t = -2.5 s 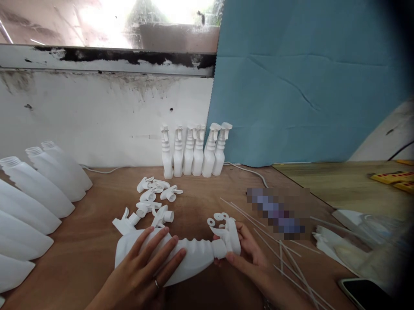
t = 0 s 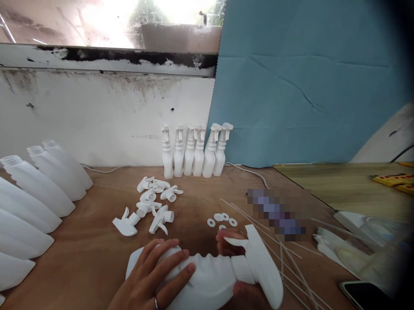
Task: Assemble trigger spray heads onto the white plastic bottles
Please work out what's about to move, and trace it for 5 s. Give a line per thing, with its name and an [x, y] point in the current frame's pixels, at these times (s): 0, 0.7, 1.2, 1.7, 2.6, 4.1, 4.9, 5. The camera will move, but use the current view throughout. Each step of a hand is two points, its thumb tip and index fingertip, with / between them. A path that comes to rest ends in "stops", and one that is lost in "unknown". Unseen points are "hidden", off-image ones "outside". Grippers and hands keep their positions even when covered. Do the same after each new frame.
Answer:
white plastic bottle: [184, 280] [141, 185] [149, 158] [157, 159] stops
white trigger spray head: hidden [139, 124] [144, 127] [153, 130] stops
white trigger spray head: [145, 183] hidden hidden hidden [134, 186] [200, 269] stops
white ring washer: hidden [234, 238] [234, 238] [233, 238] [237, 239] [199, 259] [196, 262] [195, 262]
left hand: outside/[192, 267] [132, 192]/[125, 184] [151, 159]/[145, 158] [160, 160]/[154, 159] [136, 189]/[135, 182] [196, 280]/[198, 264] [199, 283]/[200, 272] [200, 283]/[200, 273]

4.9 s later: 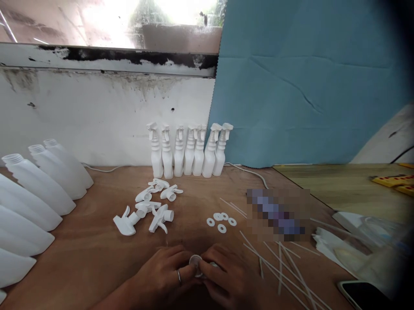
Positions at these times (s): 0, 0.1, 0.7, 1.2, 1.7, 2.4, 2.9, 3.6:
thin translucent dip tube: [272, 270] [272, 270] [267, 265] [263, 261] [283, 236] [268, 238] [260, 267] [224, 227]
left hand: [198, 281]/[200, 271] [199, 281]/[200, 271] [197, 283]/[199, 274] [194, 269]/[199, 260] [193, 267]/[198, 260] [194, 269]/[199, 260] [193, 271]/[202, 248] [193, 272]/[203, 250]
right hand: [208, 273]/[193, 267] [209, 275]/[194, 268] [240, 234]/[243, 242] [244, 222]/[237, 222] [281, 204]/[277, 191] [234, 227]/[220, 227] [227, 248]/[217, 242] [193, 244]/[195, 256]

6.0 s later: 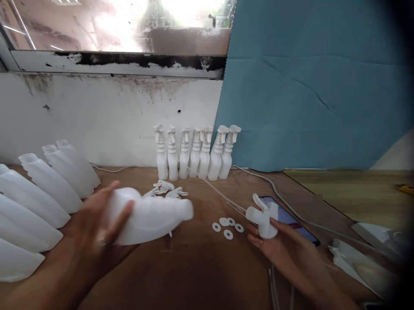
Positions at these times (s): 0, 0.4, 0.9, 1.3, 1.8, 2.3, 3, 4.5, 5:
white plastic bottle: [146, 217] [160, 224] [170, 240] [176, 255] [181, 261] [181, 262] [182, 262] [189, 265] [208, 285]
white trigger spray head: [263, 219] [301, 226] [289, 230] [240, 248] [244, 251] [245, 252] [244, 253] hidden [284, 278]
thin translucent dip tube: [223, 196] [237, 221] [242, 232] hidden hidden hidden hidden hidden hidden
left hand: [145, 228]/[136, 203] [157, 234]/[160, 212] [166, 249]/[171, 225] [182, 267]/[187, 238] [185, 275]/[190, 244] [185, 275]/[191, 244] [185, 273]/[190, 243] [190, 282]/[191, 245] outside/[199, 255]
right hand: [269, 217]/[261, 206] [305, 222]/[293, 216] [290, 224]/[278, 221] [239, 257]/[226, 237] [231, 257]/[231, 243] [235, 257]/[234, 240] [235, 255]/[234, 234] unknown

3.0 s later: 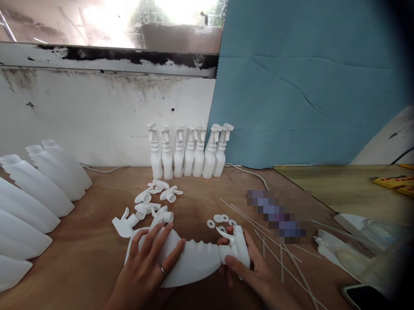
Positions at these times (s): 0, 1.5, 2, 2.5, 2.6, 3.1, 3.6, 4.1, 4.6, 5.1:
white plastic bottle: [176, 260] [183, 263] [201, 281] [190, 249] [163, 188] [138, 163] [146, 161] stops
white trigger spray head: [235, 248] hidden [271, 270] hidden [186, 126] [133, 132] [142, 130] stops
white trigger spray head: [170, 195] [170, 195] [170, 195] [170, 195] [170, 195] [170, 195] [170, 195] [175, 197] [207, 250] [201, 256]
white ring washer: [222, 230] [222, 230] [222, 230] [222, 230] [222, 230] [222, 230] [221, 231] [221, 249] [227, 246] [202, 255]
left hand: [180, 271]/[185, 241] [186, 280]/[186, 243] [193, 309]/[194, 252] [156, 239]/[164, 211] [143, 198]/[141, 178] [139, 165]/[132, 164] [146, 166]/[140, 164] [173, 208]/[181, 200] [201, 260]/[209, 246] [200, 269]/[204, 238]

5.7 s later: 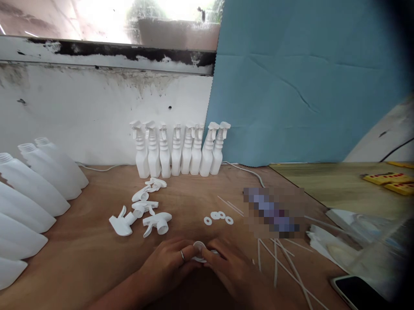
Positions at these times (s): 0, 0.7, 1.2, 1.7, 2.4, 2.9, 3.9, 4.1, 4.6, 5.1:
white plastic bottle: [9, 274] [9, 274] [9, 274] [9, 274] [9, 274] [9, 274] [9, 274] [9, 274] [70, 237] [102, 218]
white trigger spray head: [201, 252] [203, 254] [202, 253] [201, 251] [197, 254] [198, 253] [198, 244] [211, 247] [244, 219] [267, 212]
thin translucent dip tube: hidden [246, 218] [237, 208] [248, 202] [256, 240] [248, 239] [170, 205] [158, 198] [184, 203] [214, 218]
left hand: [198, 264]/[204, 257] [196, 261]/[201, 251] [195, 261]/[201, 250] [193, 263]/[201, 241] [197, 264]/[203, 243] [197, 264]/[203, 240] [200, 259]/[197, 241] [182, 273]/[181, 237] unknown
right hand: [210, 262]/[197, 254] [252, 222]/[252, 228] [235, 228]/[232, 225] [212, 235]/[217, 244] [205, 249]/[203, 258] [205, 248]/[203, 255] [198, 256]/[200, 239] [213, 259]/[218, 248] [244, 218]/[246, 213] [266, 207]/[266, 210]

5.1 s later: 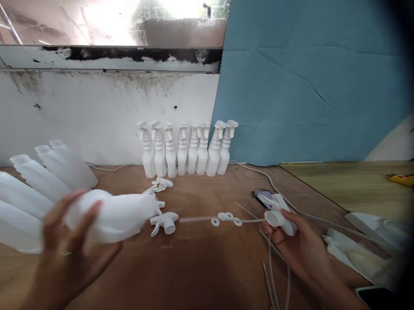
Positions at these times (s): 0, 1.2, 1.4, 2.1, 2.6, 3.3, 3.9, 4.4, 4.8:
white plastic bottle: [111, 217] [175, 252] [176, 251] [178, 256] [178, 257] [182, 261] [197, 278] stops
white trigger spray head: [279, 215] [233, 239] [235, 242] [237, 246] [239, 247] [245, 249] [269, 270] [268, 271] [277, 255]
left hand: [116, 228]/[103, 204] [162, 264]/[181, 236] [164, 265]/[181, 236] [168, 270]/[183, 239] [169, 272]/[184, 241] [169, 268]/[183, 247] [184, 300]/[185, 249] [183, 298]/[186, 249] [158, 260]/[155, 224]
right hand: [277, 210]/[278, 212] [232, 246]/[227, 223] [228, 246]/[227, 227] [228, 249]/[226, 229] [231, 250]/[231, 232] [234, 248]/[234, 229] [248, 282]/[225, 229] [244, 295]/[231, 245] [263, 282]/[246, 222]

